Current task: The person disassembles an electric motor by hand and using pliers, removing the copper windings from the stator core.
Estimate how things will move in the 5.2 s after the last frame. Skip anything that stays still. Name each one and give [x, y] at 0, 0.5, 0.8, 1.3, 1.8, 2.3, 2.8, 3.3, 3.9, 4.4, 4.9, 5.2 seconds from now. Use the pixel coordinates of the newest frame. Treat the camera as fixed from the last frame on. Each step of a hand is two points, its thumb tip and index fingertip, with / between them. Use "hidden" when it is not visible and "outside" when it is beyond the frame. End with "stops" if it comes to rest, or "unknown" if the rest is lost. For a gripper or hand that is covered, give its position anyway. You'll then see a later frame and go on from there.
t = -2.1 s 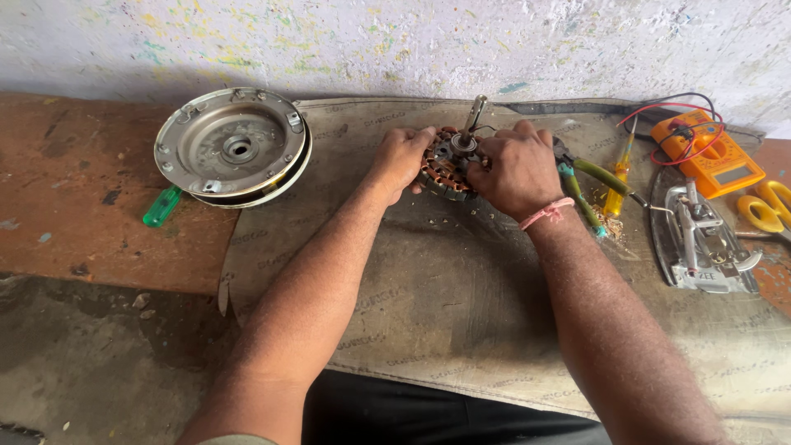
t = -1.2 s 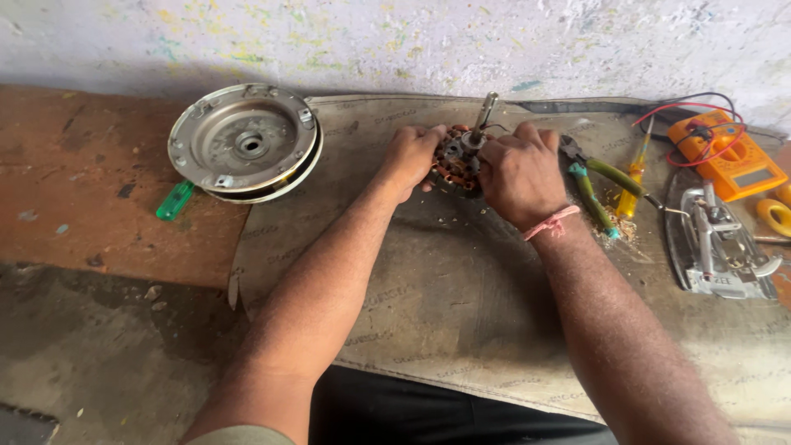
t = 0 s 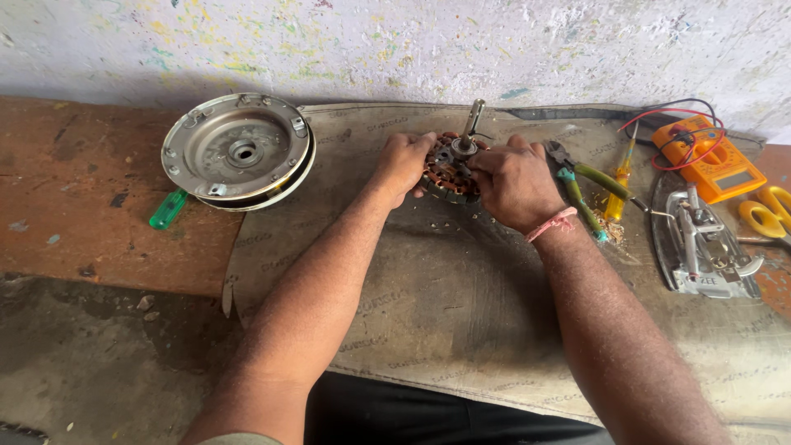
left hand: [432, 135]/[437, 157] [433, 133]/[436, 156] [431, 134]/[435, 158] [429, 135]/[434, 155] [429, 135]/[433, 156] [429, 135]/[430, 156] [431, 135]/[433, 155] [431, 135]/[433, 156] [432, 135]/[431, 152] [426, 141]/[414, 143] [478, 207]/[445, 124] [472, 211]/[440, 127]
right hand: [477, 177]/[472, 168] [476, 185]/[482, 171] [497, 178]/[481, 170] [513, 160]/[493, 164] [509, 192]/[521, 176] [599, 111]/[600, 111] [486, 179]/[494, 138] [494, 196]/[492, 158] [532, 144]/[552, 116] [530, 134]/[541, 128] [505, 156]/[507, 140] [497, 162]/[506, 162]

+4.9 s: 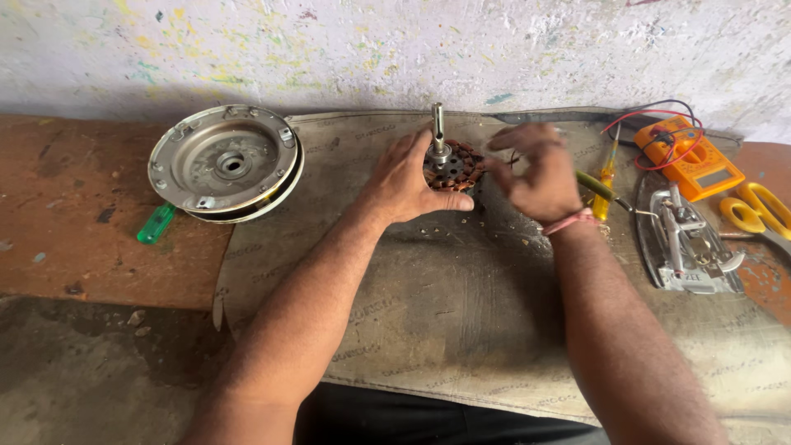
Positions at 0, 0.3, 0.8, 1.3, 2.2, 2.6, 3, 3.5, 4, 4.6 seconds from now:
left hand: [467, 211]/[433, 128] [462, 214]/[428, 131] [462, 214]/[431, 139] [460, 212]/[429, 138] [459, 212]/[430, 135] [446, 220]/[427, 131] stops
right hand: [492, 159]/[494, 143] [485, 165]/[495, 164] [494, 169]/[493, 164] [496, 156]/[496, 149] [494, 176]/[498, 171] [486, 187]/[492, 152] [492, 188]/[487, 167] [640, 264]/[676, 236] [651, 404]/[709, 386] [629, 405]/[653, 399]

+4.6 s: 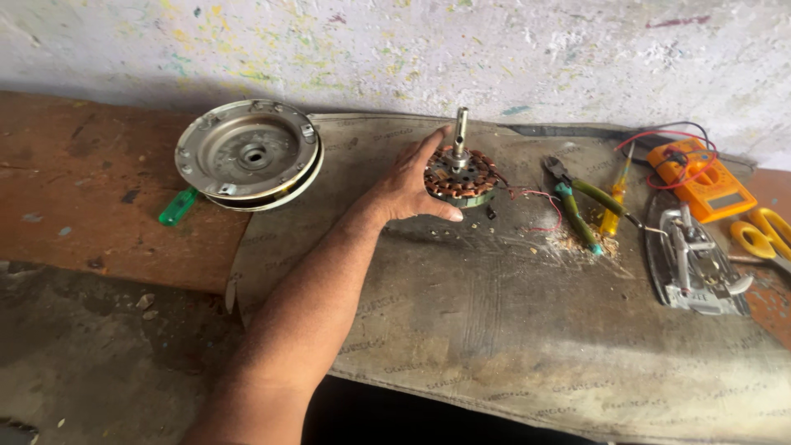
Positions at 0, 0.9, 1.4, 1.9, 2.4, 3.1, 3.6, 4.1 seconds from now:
stator with bright copper windings and steel shaft: [460, 174] [462, 174] [392, 138] [384, 141] stops
stator with dark burnt windings and shaft: hidden [649, 409] [483, 206] [464, 196] [485, 210] [474, 205] stops
white and red capacitor with wire connectors: hidden hidden [502, 196] [480, 184] [482, 185] [520, 200] [591, 165] [591, 167]
left hand: [454, 221]/[444, 129] [467, 226]/[451, 135] [419, 169]/[374, 98] [428, 136]/[354, 68] [473, 165]/[466, 169] [448, 160]/[450, 154] [477, 200]/[481, 156] [482, 209]/[473, 179]
right hand: [623, 420]/[648, 417] [774, 386]/[774, 373] [509, 161]/[509, 157] [517, 131]/[534, 112] [473, 239]/[515, 165] [506, 210]/[519, 184] [615, 171]/[614, 165] [580, 189]/[597, 176]

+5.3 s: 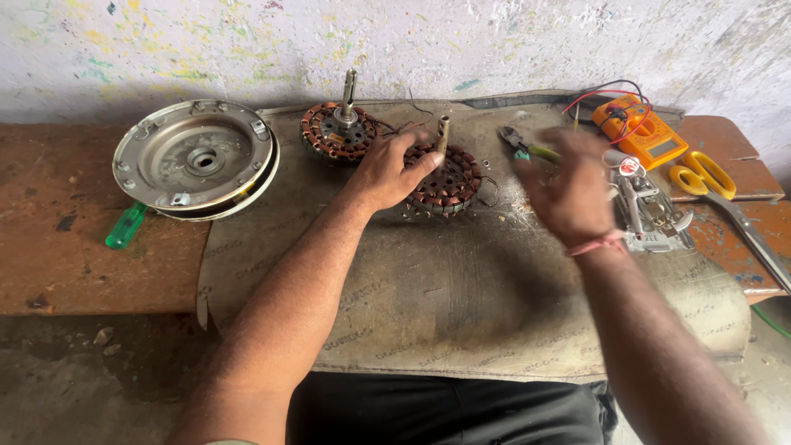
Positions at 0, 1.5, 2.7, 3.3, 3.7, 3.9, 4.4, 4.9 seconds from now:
stator with dark burnt windings and shaft: [441, 178] [423, 152] [444, 152] [447, 150] [450, 149] [442, 143] [438, 136] [433, 136]
green-handled cutting pliers: [526, 151] [526, 151] [526, 149] [544, 115] [538, 105] [527, 102] [528, 115] [488, 130]
left hand: [441, 158]/[422, 139] [444, 172]/[411, 87] [449, 167]/[419, 92] [474, 199]/[433, 105] [463, 200]/[428, 98] [462, 189]/[419, 96] [461, 184]/[415, 96] [457, 184]/[414, 96]
right hand: [520, 160]/[541, 136] [485, 127]/[469, 136] [519, 162]/[543, 156] [538, 121]/[528, 112] [503, 135]/[506, 131] [497, 145]/[502, 139] [578, 126]/[567, 109] [541, 135]/[551, 106]

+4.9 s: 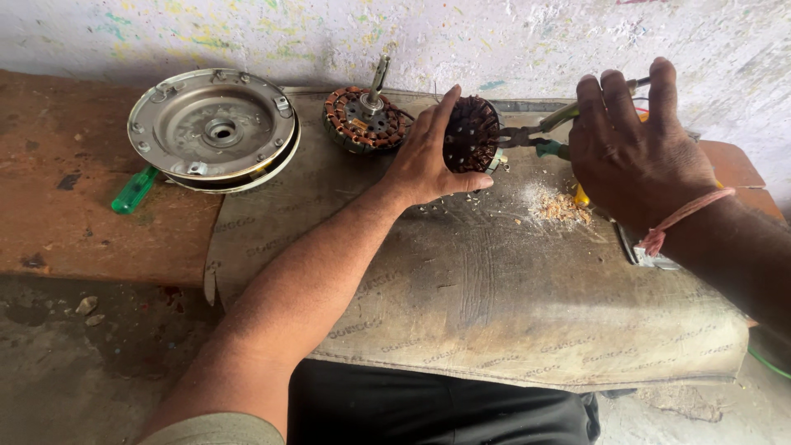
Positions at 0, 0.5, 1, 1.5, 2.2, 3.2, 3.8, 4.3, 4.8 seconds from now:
green-handled cutting pliers: [550, 133] [537, 141] [589, 82] [548, 130] [548, 128] [544, 136] stops
right hand: [589, 145]/[604, 116] [575, 166]/[594, 143] [613, 114]/[611, 88] [582, 151]/[603, 114] [577, 147]/[607, 116] [574, 157]/[578, 130] [579, 153]/[574, 131] [577, 161]/[575, 138] [570, 156]/[565, 138]

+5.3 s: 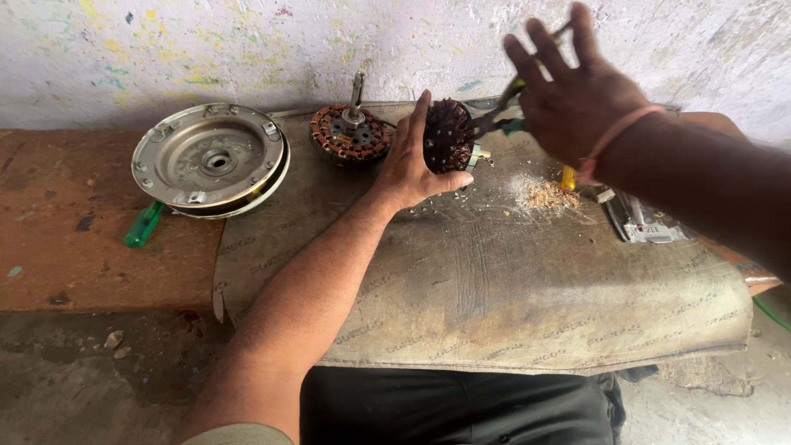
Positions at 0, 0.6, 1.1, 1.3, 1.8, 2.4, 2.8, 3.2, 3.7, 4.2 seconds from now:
stator with dark burnt windings and shaft: [449, 136] [448, 134] [456, 160] [455, 162] [459, 173] [452, 185] [439, 187] [432, 209] [434, 199] [441, 168]
green-handled cutting pliers: [508, 109] [507, 126] [521, 175] [528, 175] [534, 162] [509, 164] [506, 172] [494, 188] [537, 159] [540, 162]
left hand: [469, 183]/[423, 97] [469, 181]/[422, 95] [470, 119]/[466, 82] [495, 126]/[485, 135] [472, 141]/[468, 140] [464, 166]/[452, 155] [446, 139]/[408, 148] [461, 169]/[454, 161] [452, 143]/[459, 144] [451, 112]/[439, 139]
right hand: [547, 126]/[544, 89] [536, 142]/[539, 123] [542, 189]/[552, 174] [552, 189]/[559, 165] [499, 192]/[509, 170] [485, 197]/[488, 184] [484, 203]/[485, 189] [478, 223]/[482, 194] [511, 198]/[512, 174] [516, 195]/[520, 178]

